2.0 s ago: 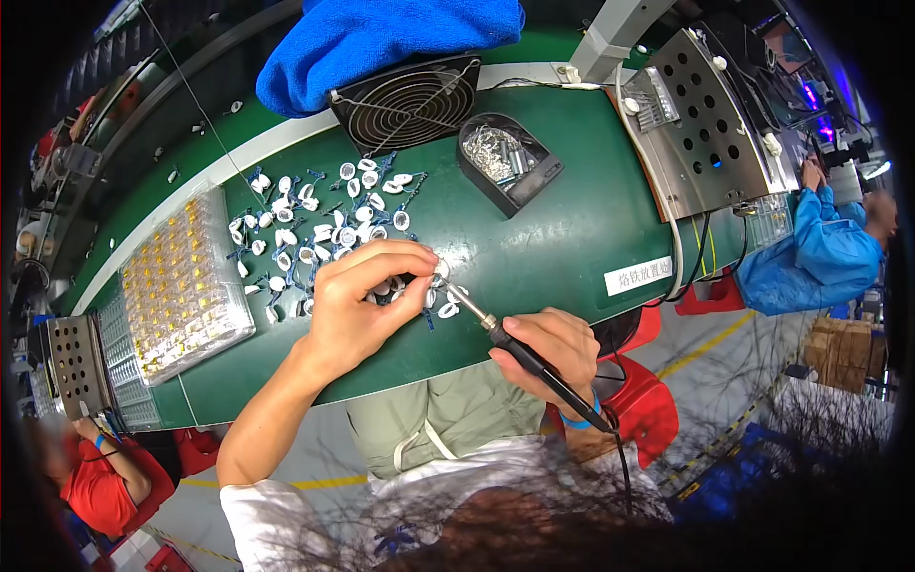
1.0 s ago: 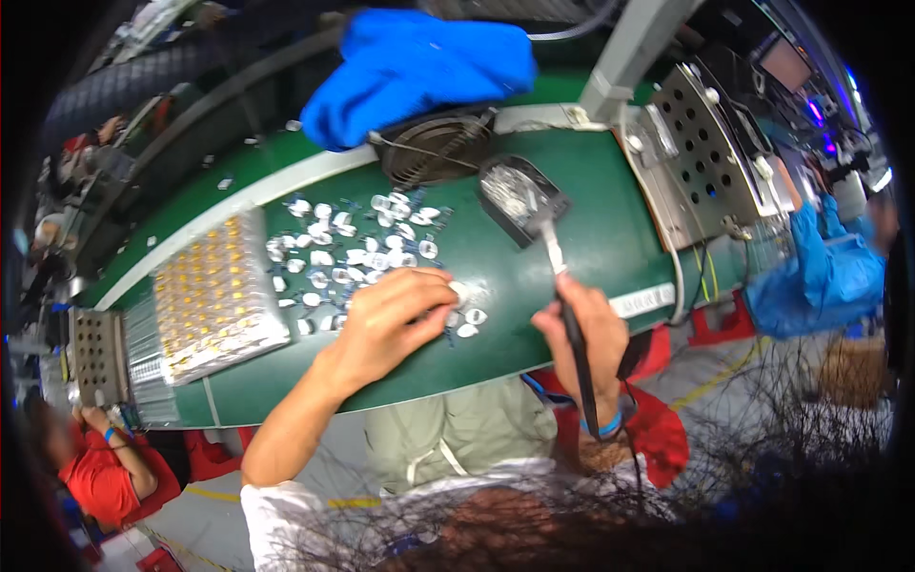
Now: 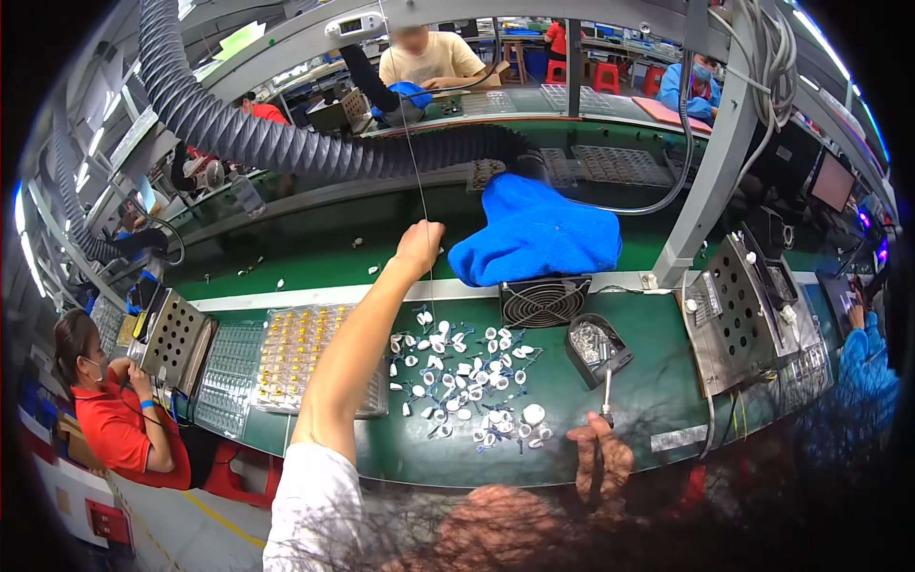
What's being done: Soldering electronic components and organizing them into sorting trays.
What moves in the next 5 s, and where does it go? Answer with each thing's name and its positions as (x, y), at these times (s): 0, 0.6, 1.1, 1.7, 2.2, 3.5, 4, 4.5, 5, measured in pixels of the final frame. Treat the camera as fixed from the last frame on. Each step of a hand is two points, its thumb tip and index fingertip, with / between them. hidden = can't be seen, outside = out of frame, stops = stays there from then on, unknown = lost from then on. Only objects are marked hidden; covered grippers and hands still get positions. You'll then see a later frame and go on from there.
soldering iron: (603, 429) (604, 440) (619, 422) (609, 439) (590, 453) (580, 433) (586, 439) (594, 471) (582, 483)
white earbud shell with wires: hidden hidden hidden (380, 350) (518, 408) (535, 413) stops
small yellow button battery: hidden hidden hidden hidden hidden (266, 354) (288, 351) (495, 369) (530, 405)
left hand: (431, 245)/(436, 235) (370, 260)/(377, 251) (402, 263)/(408, 255) (376, 337)/(377, 316) (501, 402)/(509, 391) (262, 364)/(262, 355) (281, 362)/(285, 351) (483, 378)/(485, 367) (519, 412)/(524, 405)
right hand: (576, 438)/(589, 414) (581, 439)/(592, 415) (596, 430)/(605, 409) (590, 437)/(601, 415) (566, 442)/(573, 427) (548, 443)/(556, 424) (553, 445)/(562, 422) (569, 487)/(594, 439) (558, 473)/(581, 455)

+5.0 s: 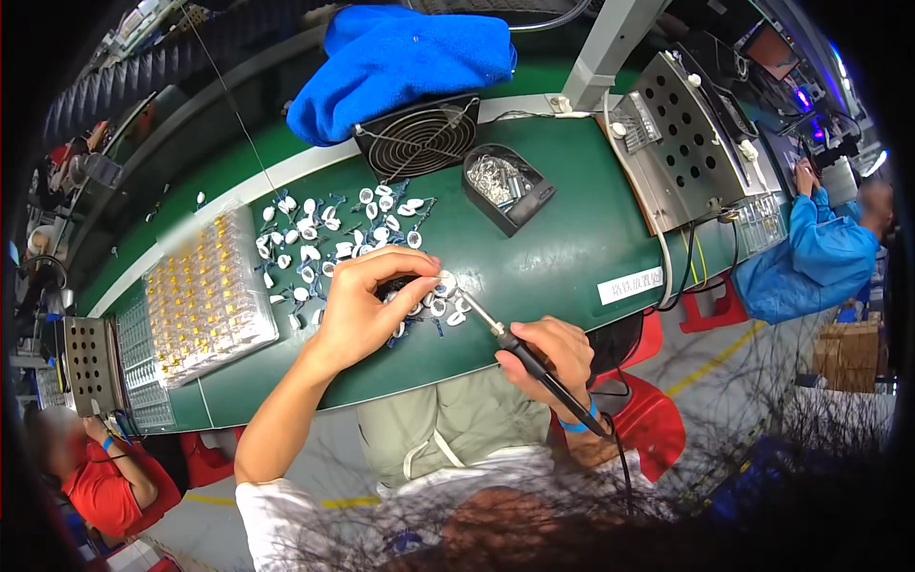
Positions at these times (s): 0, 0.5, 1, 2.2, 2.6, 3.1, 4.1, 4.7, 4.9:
soldering iron: (528, 359) (517, 361) (517, 361) (522, 361) (521, 361) (537, 352) (524, 295) (537, 307) (532, 314)
white earbud shell with wires: (445, 285) (445, 285) (445, 285) (444, 289) (444, 290) (446, 285) (281, 157) hidden hidden
white earbud shell with wires: hidden hidden hidden hidden hidden hidden hidden (238, 198) (335, 286)
left hand: (426, 286)/(430, 274) (431, 290)/(434, 276) (433, 291)/(436, 278) (430, 292)/(439, 271) (431, 293)/(439, 272) (429, 292)/(436, 274) (269, 165)/(284, 158) (227, 190)/(230, 182) (319, 287)/(321, 279)
right hand: (495, 351)/(516, 324) (487, 357)/(506, 331) (487, 357)/(506, 332) (490, 361)/(508, 332) (491, 361)/(508, 333) (500, 357)/(524, 320) (492, 300)/(497, 271) (504, 303)/(511, 272) (502, 307)/(502, 285)

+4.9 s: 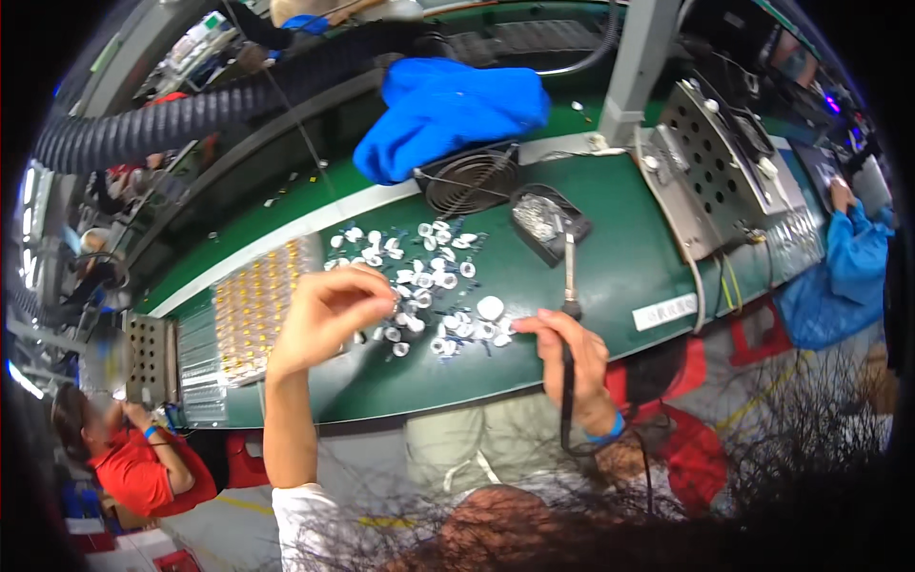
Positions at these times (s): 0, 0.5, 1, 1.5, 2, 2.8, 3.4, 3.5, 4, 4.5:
soldering iron: (569, 336) (537, 342) (549, 321) (549, 322) (553, 334) (561, 380) stops
white earbud shell with wires: (396, 305) (492, 308) stops
small yellow button battery: hidden hidden hidden (220, 295) (360, 298) (487, 301) (489, 305) stops
left hand: (382, 306)/(384, 299) (479, 312)/(481, 304) (250, 295)/(247, 285) (224, 302)/(221, 296) (352, 308)/(355, 294) (481, 310)/(483, 301) (480, 316)/(484, 306) (480, 316)/(483, 306) (480, 319)/(485, 300) (480, 322)/(485, 281)
right hand: (543, 330)/(542, 310) (523, 336)/(513, 319) (515, 340)/(513, 312) (516, 338)/(517, 312) (517, 341)/(519, 312) (536, 372)/(552, 345) (532, 376)/(543, 352) stops

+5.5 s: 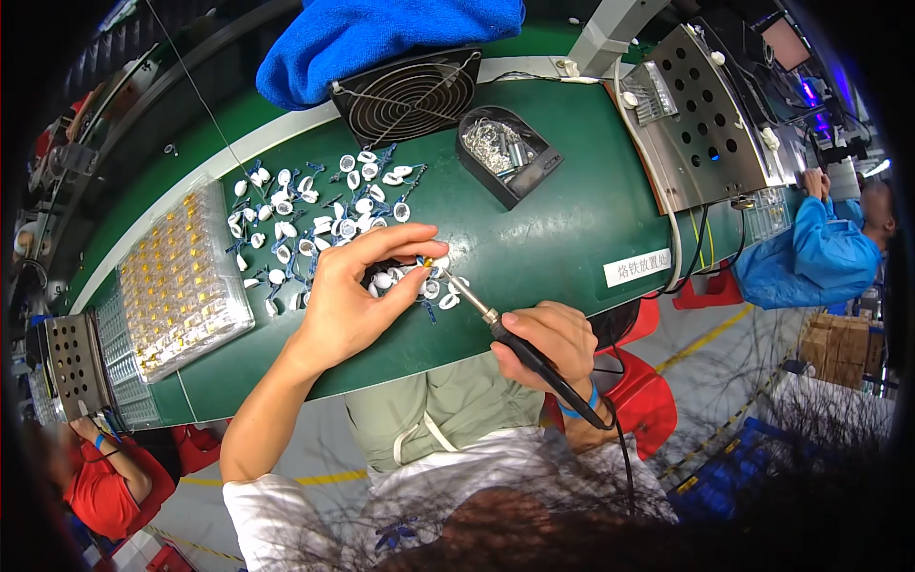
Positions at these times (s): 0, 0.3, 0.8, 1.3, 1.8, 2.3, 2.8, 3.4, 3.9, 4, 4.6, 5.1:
soldering iron: (520, 349) (553, 285) (535, 277) (537, 286) (528, 295) (509, 297) (496, 279) (506, 277) (529, 311) (536, 323) (517, 347) (512, 349)
white earbud shell with wires: (437, 269) (439, 267) (232, 99) (232, 99) (232, 99) (232, 99) (232, 99) (232, 99) hidden hidden hidden hidden
small yellow button battery: (427, 262) (424, 269) (316, 182) (232, 116) (232, 116) (232, 116) (232, 116) (232, 116) hidden hidden hidden hidden
white earbud shell with wires: hidden hidden hidden hidden (235, 211) (434, 264) stops
small yellow button battery: hidden hidden hidden hidden hidden hidden hidden hidden (346, 228) (373, 214) (428, 251) (430, 252)
left hand: (419, 275)/(427, 228) (421, 273)/(431, 249) (194, 146)/(193, 132) (197, 134)/(191, 136) (225, 211)/(241, 193) (424, 267)/(430, 251) (237, 294)/(233, 274) (158, 364)/(152, 352) (336, 244)/(336, 224) (361, 228)/(364, 208) (416, 260)/(421, 244) (422, 262)/(425, 246)
right hand: (493, 342)/(508, 316) (513, 283)/(534, 242) (495, 286)/(505, 249) (506, 295)/(515, 263) (496, 296)/(503, 260) (476, 294)/(477, 267) (467, 290)/(449, 266) (465, 296)/(464, 264) (483, 310)/(498, 275) (494, 329)/(514, 280) (482, 338)/(507, 309) (476, 340)/(499, 312)

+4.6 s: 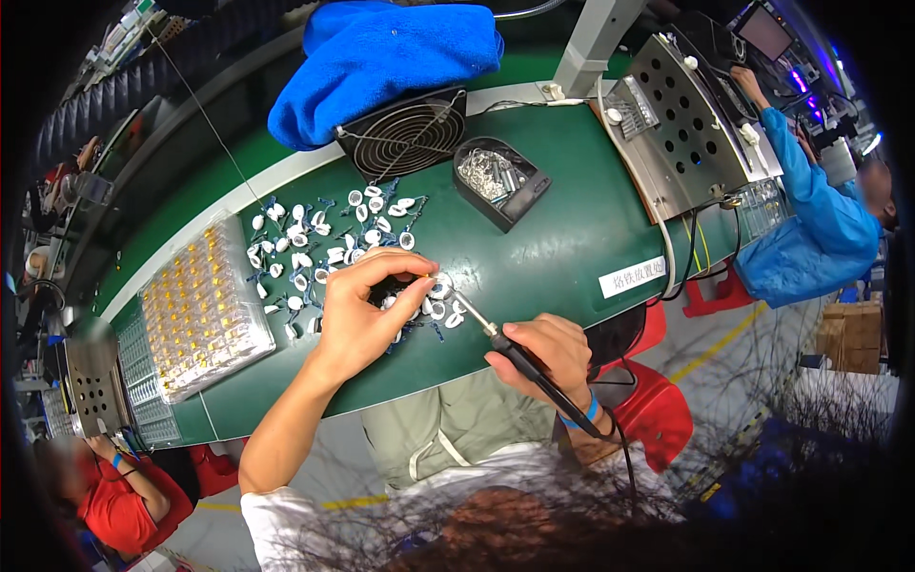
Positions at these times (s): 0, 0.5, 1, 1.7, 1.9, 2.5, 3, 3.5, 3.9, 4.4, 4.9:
soldering iron: (520, 360) (516, 362) (520, 360) (518, 359) (517, 360) (516, 360) (561, 315) (550, 262) (542, 270) (527, 286) (510, 307)
white earbud shell with wires: (439, 286) (439, 286) (439, 286) (438, 289) (437, 289) (436, 289) (440, 287) (181, 243) (192, 204) stops
small yellow button battery: (432, 275) (433, 272) (428, 271) (423, 273) (423, 273) (424, 273) (422, 293) (265, 235) (172, 200) stops
white earbud shell with wires: hidden hidden hidden hidden hidden hidden hidden hidden (263, 221) (273, 217) (436, 285)
left hand: (423, 284)/(427, 269) (428, 286)/(430, 271) (430, 286)/(430, 270) (426, 293)/(434, 267) (426, 293)/(434, 268) (423, 294)/(434, 270) (426, 295)/(438, 279) (205, 223)/(206, 210) (249, 213)/(252, 197) (253, 219)/(260, 202) (411, 301)/(418, 278)
right hand: (487, 354)/(509, 325) (482, 356)/(501, 328) (485, 358)/(507, 329) (484, 359)/(506, 327) (483, 359)/(503, 328) (482, 361)/(503, 328) (514, 308)/(539, 269) (522, 260)/(539, 211) (512, 278)/(528, 229) (496, 294)/(512, 255) (478, 307)/(477, 281)

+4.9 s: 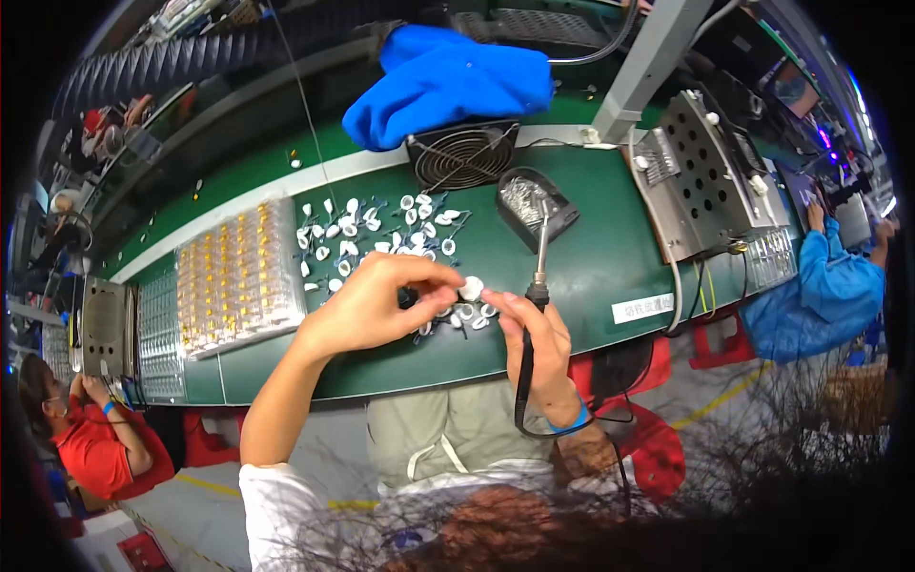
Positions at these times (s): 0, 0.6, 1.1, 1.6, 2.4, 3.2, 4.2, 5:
soldering iron: (532, 317) (515, 311) (521, 299) (521, 307) (537, 363) stops
small yellow button battery: hidden hidden (179, 249) (223, 238) (470, 277) (473, 286) (462, 286) (463, 286)
left hand: (445, 300)/(454, 281) (451, 285)/(460, 261) (176, 263)/(178, 248) (217, 250)/(220, 239) (457, 283)/(465, 273) (460, 292)/(467, 282) (458, 295)/(471, 273) (457, 297)/(472, 272)
right hand: (502, 316)/(507, 289) (490, 319)/(482, 301) (491, 317)/(481, 288) (488, 321)/(485, 288) (514, 354)/(533, 332) (509, 360)/(524, 336) stops

